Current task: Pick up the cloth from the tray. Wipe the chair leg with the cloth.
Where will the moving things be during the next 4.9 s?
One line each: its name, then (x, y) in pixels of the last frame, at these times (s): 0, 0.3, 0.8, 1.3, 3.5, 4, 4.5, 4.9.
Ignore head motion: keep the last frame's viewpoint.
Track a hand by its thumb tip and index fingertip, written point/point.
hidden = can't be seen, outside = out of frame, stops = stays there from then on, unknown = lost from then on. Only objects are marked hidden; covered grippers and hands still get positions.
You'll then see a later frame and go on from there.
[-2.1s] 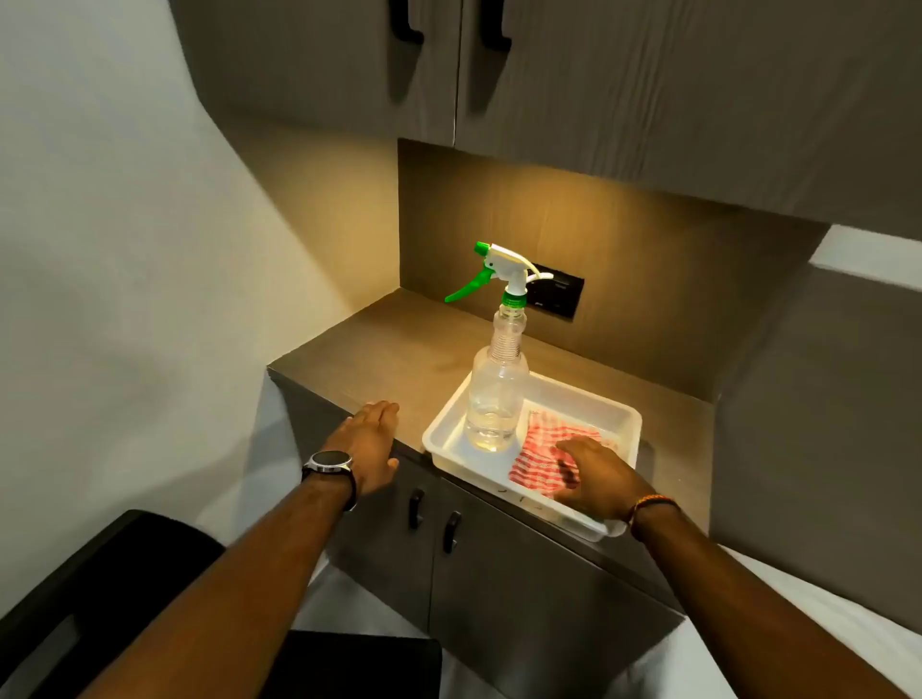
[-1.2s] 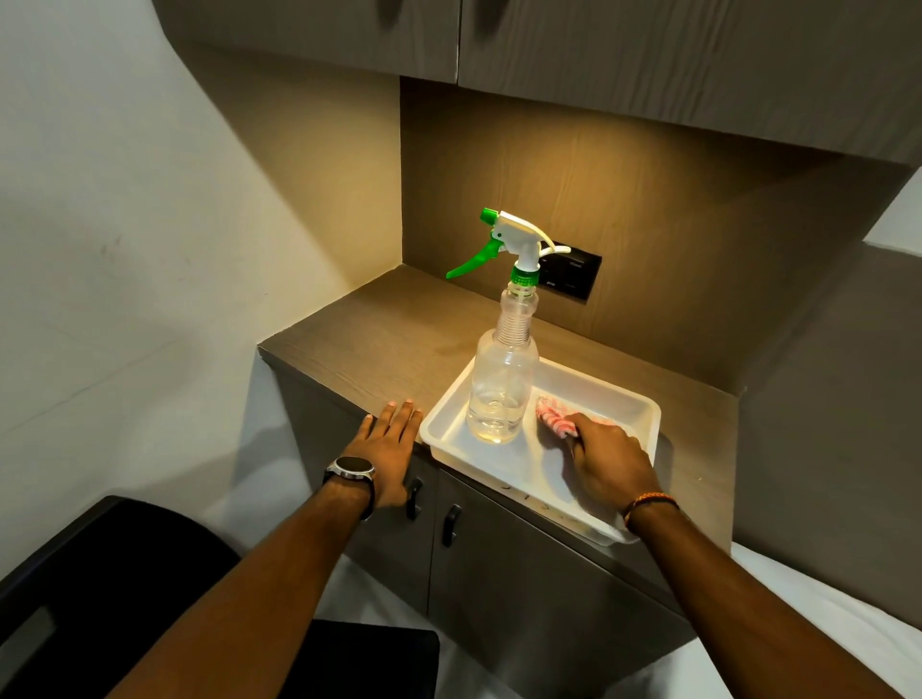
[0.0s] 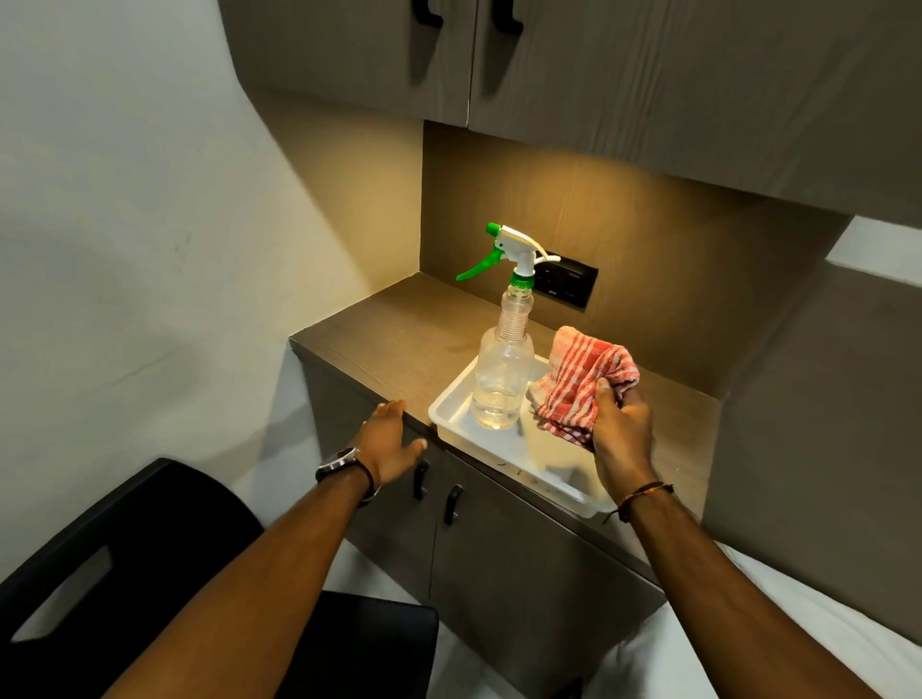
red and white checked cloth: (581, 382) (536, 381) (424, 505) outside hidden outside outside outside
left hand: (425, 440)/(400, 399) (453, 380)/(470, 411) (349, 556)/(420, 479) outside/(51, 690) unknown
right hand: (604, 379)/(594, 369) (566, 382)/(552, 365) (462, 508)/(424, 477) outside outside stops

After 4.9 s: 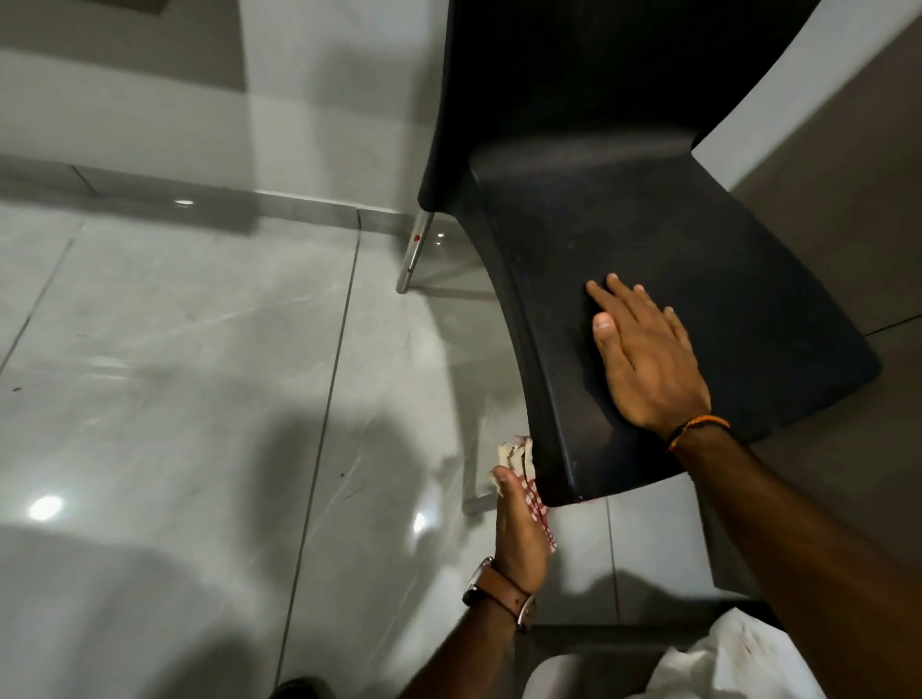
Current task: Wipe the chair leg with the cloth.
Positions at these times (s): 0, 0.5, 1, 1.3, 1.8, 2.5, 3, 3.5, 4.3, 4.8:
red and white checked cloth: (526, 483) (515, 491) (524, 497) (522, 496) (491, 506) (522, 475) (377, 260) (414, 233) (410, 250) (418, 248)
left hand: (492, 473)/(517, 447) (489, 476)/(516, 465) (501, 475)/(519, 460) (497, 466)/(519, 455) (468, 486)/(484, 483) (506, 453)/(528, 433) (330, 246)/(370, 241) (391, 220)/(407, 224) (395, 251)/(417, 253) (398, 235)/(423, 234)
right hand: (605, 315)/(598, 284) (605, 317)/(600, 285) (608, 316)/(600, 284) (610, 315)/(603, 284) (607, 317)/(598, 283) (604, 317)/(597, 283) (553, 242)/(555, 224) (547, 225)/(543, 203) (532, 220)/(531, 200) (535, 224)/(535, 206)

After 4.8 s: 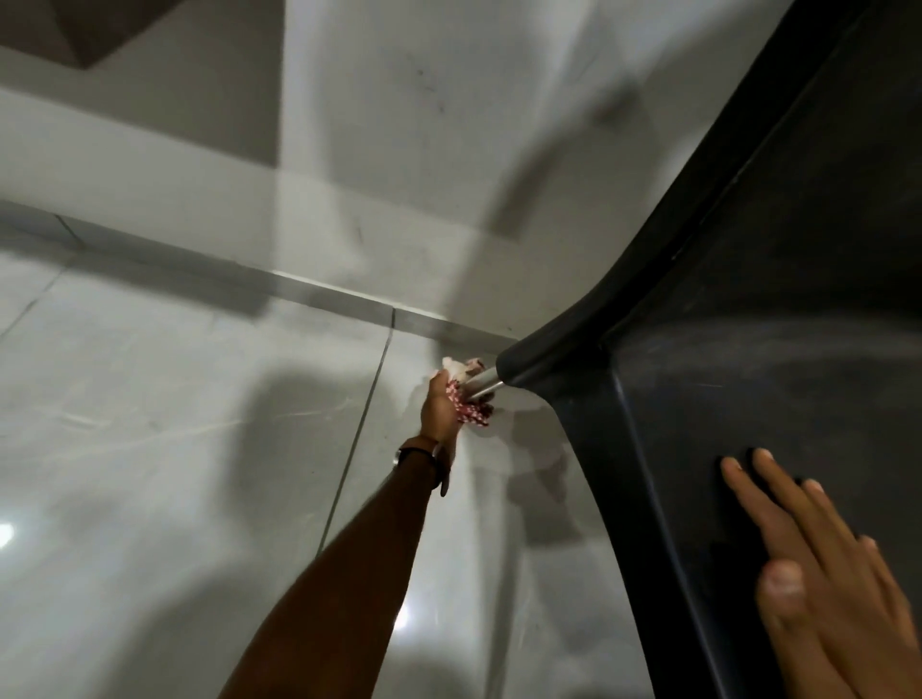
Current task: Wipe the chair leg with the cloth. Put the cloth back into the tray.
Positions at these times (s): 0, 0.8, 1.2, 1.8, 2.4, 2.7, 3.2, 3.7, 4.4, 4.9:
red and white checked cloth: (468, 392) (476, 388) (444, 397) (490, 365) (461, 398) (658, 415) hidden hidden hidden hidden
left hand: (445, 371)/(478, 372) (460, 369)/(482, 366) (438, 386)/(464, 393) (475, 342)/(499, 352) (360, 362)/(444, 345) (671, 472)/(638, 344) unknown
right hand: (776, 561)/(724, 458) (762, 566)/(710, 458) (775, 563)/(709, 453) (812, 563)/(750, 461) (830, 569)/(757, 462) (859, 538)/(783, 473) unknown

